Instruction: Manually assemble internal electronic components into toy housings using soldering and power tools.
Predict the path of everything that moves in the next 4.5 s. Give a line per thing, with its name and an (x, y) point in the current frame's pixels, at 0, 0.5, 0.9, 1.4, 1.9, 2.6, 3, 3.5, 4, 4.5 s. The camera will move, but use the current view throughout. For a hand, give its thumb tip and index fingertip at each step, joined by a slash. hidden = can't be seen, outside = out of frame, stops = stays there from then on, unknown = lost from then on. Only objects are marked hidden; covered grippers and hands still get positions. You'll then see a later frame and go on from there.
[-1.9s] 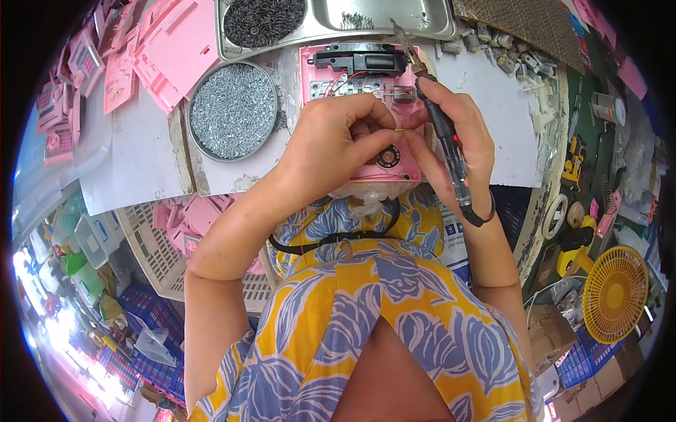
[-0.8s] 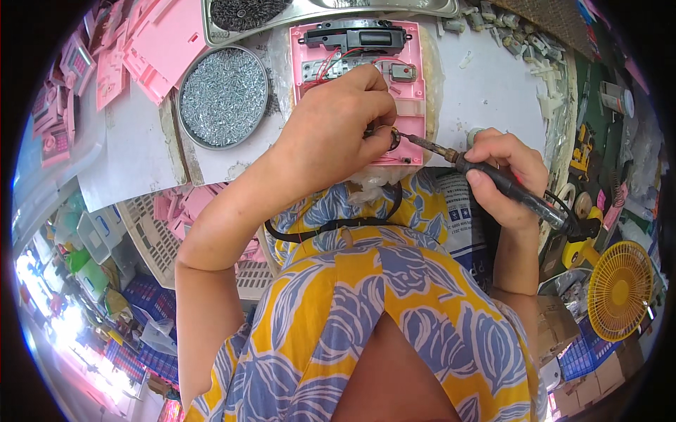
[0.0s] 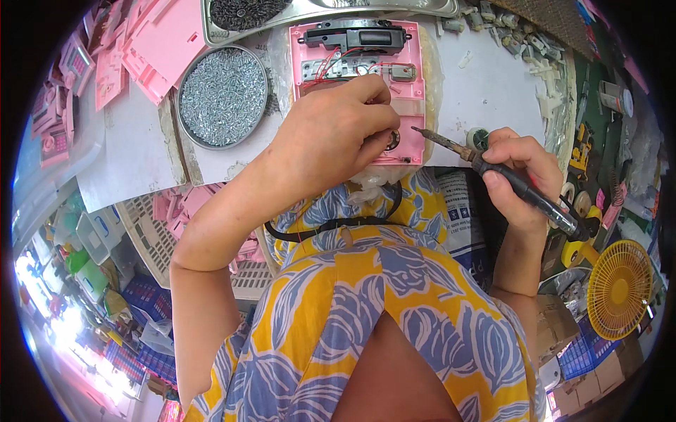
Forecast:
black soldering iron: (505, 177) (493, 179) (492, 180) (498, 183) (587, 223) (545, 190) (498, 184) (497, 180) (610, 260) hidden
left hand: (379, 135)/(387, 125) (372, 138)/(388, 130) (372, 140)/(386, 131) (376, 145)/(385, 140) (364, 142)/(376, 138) (375, 130)/(382, 125) (377, 133)/(388, 125) (374, 137)/(389, 129) (368, 136)/(378, 131) (365, 132)/(385, 97)
right hand: (483, 177)/(487, 152) (469, 180)/(472, 158) (466, 180)/(469, 159) (466, 176)/(469, 155) (587, 215)/(592, 202) (538, 186)/(545, 162) (469, 176)/(472, 157) (468, 173)/(470, 152) (616, 255)/(617, 251) (610, 218)/(606, 206)

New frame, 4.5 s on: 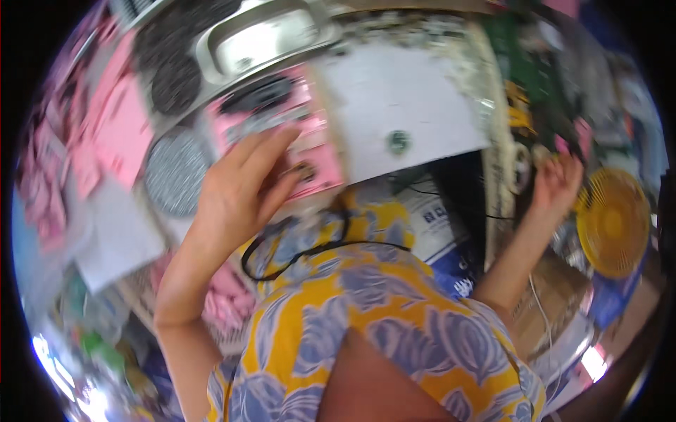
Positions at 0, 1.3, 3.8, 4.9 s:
pink toy housing with electronics: (275, 135) (281, 148) (268, 149) (268, 149)
pink plastic back cover: (122, 129) (122, 129) (243, 101) (263, 143)
left hand: (287, 173)/(291, 140) (264, 147)/(263, 138) (240, 142)/(225, 89) (194, 175)/(183, 165)
right hand: (572, 157)/(564, 148) (315, 110)/(332, 106) (326, 112)/(333, 46) outside

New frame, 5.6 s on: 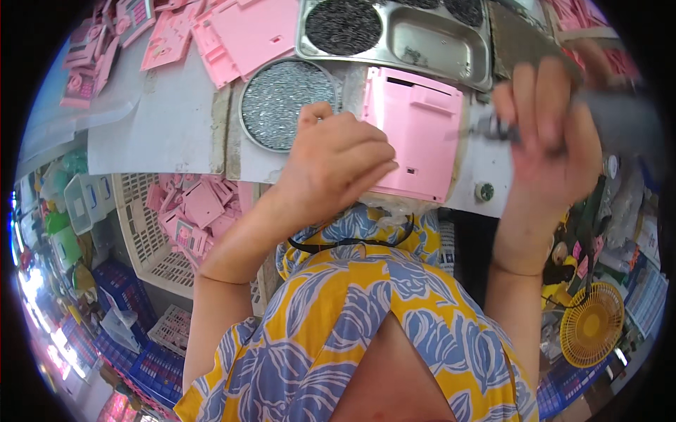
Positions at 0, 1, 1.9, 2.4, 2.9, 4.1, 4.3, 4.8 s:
gray electric screwdriver: (591, 124) (543, 249) (576, 185) (589, 165) (587, 193) (576, 106) (560, 92) (578, 110)
left hand: (384, 164)/(389, 156) (422, 182)/(406, 186) (352, 107)/(347, 97) (292, 90)/(278, 96) (427, 176)/(429, 167) (420, 140)/(400, 143) (419, 143)/(399, 145) (416, 139)/(420, 129)
right hand: (596, 134)/(574, 34) (474, 227)/(496, 204) (527, 168)/(544, 141) (540, 150)/(547, 109) (577, 237)/(587, 167) (535, 84)/(541, 59) (511, 69)/(519, 54) (563, 115)/(552, 57)

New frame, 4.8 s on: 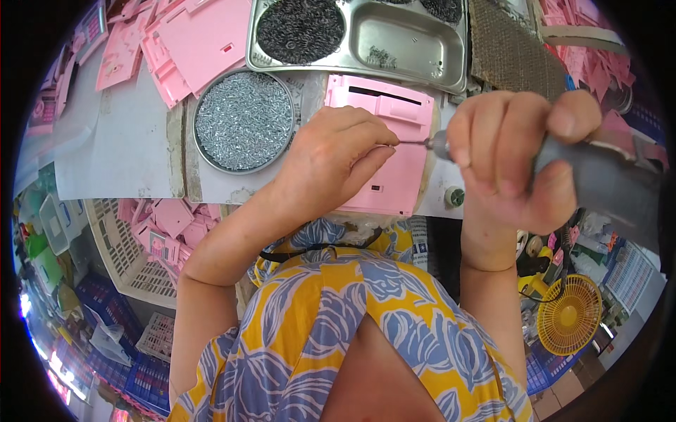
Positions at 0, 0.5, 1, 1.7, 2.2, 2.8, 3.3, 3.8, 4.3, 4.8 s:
pink toy housing with electronics: (375, 149) (375, 149) (375, 149) (375, 149) (375, 149) (375, 149) (375, 149) (375, 149) (375, 149) (361, 174)
pink plastic back cover: (377, 143) (377, 143) (377, 143) (377, 143) (377, 143) (377, 143) (377, 143) (377, 143) (377, 143) (358, 170)
gray electric screwdriver: (576, 169) (479, 35) (467, 10) (451, 95) (436, 106) (420, 200) (411, 258) (402, 260) (413, 269) (609, 312)
left hand: (382, 153)/(387, 143) (270, 123)/(262, 111) (297, 132)/(290, 124) (276, 124)/(268, 114) (268, 114)/(262, 112) (322, 165)/(317, 161) (260, 184)/(270, 148) (267, 162)/(282, 141) (297, 145)/(310, 126) (373, 155)/(360, 121)
right hand: (556, 168)/(558, 99) (387, 30)/outside (385, 20)/outside (340, 100)/(346, 65) (297, 120)/(317, 100) (328, 206)/(325, 124) (310, 248)/(331, 211) (300, 247)/(318, 216) (300, 244)/(314, 226) (617, 350)/(641, 299)

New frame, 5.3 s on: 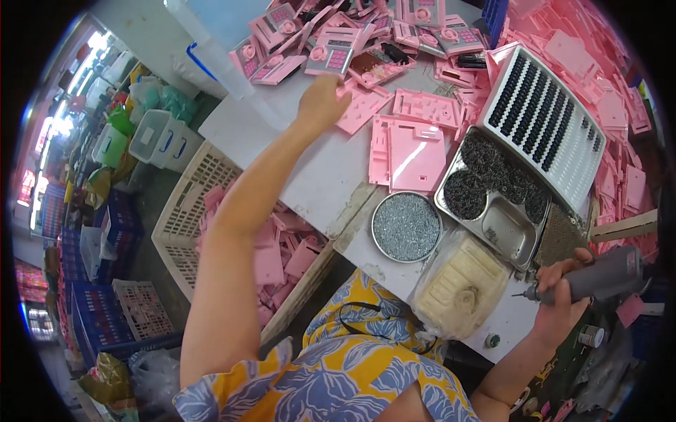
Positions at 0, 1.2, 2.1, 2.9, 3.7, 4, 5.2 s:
gray electric screwdriver: (589, 281) hidden (603, 240) (603, 240) (603, 240) (603, 240) hidden
left hand: (347, 95)/(335, 85) (423, 293)/(442, 260) (444, 347)/(464, 341) (423, 304)/(425, 301) (416, 314)/(427, 305) (413, 314)/(420, 307) (412, 311)/(419, 304)
right hand: (564, 283)/(580, 247) (489, 300)/(510, 290) (474, 377)/(477, 356) (436, 339)/(448, 317) (484, 311)/(491, 305) (574, 172)/(575, 171) (471, 327)/(475, 321)

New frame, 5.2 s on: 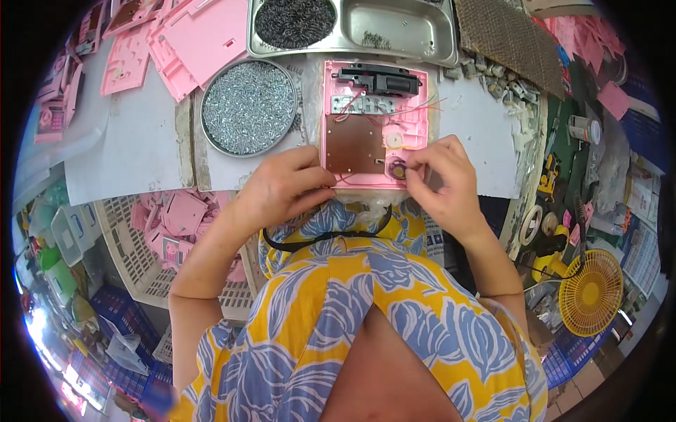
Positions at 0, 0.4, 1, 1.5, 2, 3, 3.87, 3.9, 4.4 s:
white plastic latch: hidden hidden hidden (474, 119) (478, 123) (465, 171) (415, 145) (415, 144) (402, 143)
small silver motor: hidden hidden (468, 69) (439, 81) stops
left hand: (327, 195)/(328, 184) (326, 196)/(327, 184) (320, 200)/(327, 184) (380, 34)/(378, 35) (388, 33)/(387, 23) (398, 166)/(400, 147) (369, 162)/(372, 154) (369, 163)/(372, 154) (376, 161)/(378, 150)
right hand: (416, 171)/(417, 162) (392, 175)/(404, 169) (462, 74)/(465, 60) (485, 132)/(486, 123) (481, 136)/(486, 123) (468, 181)/(478, 154) (428, 159)/(428, 138) (427, 158)/(427, 137) (414, 153)/(413, 134)

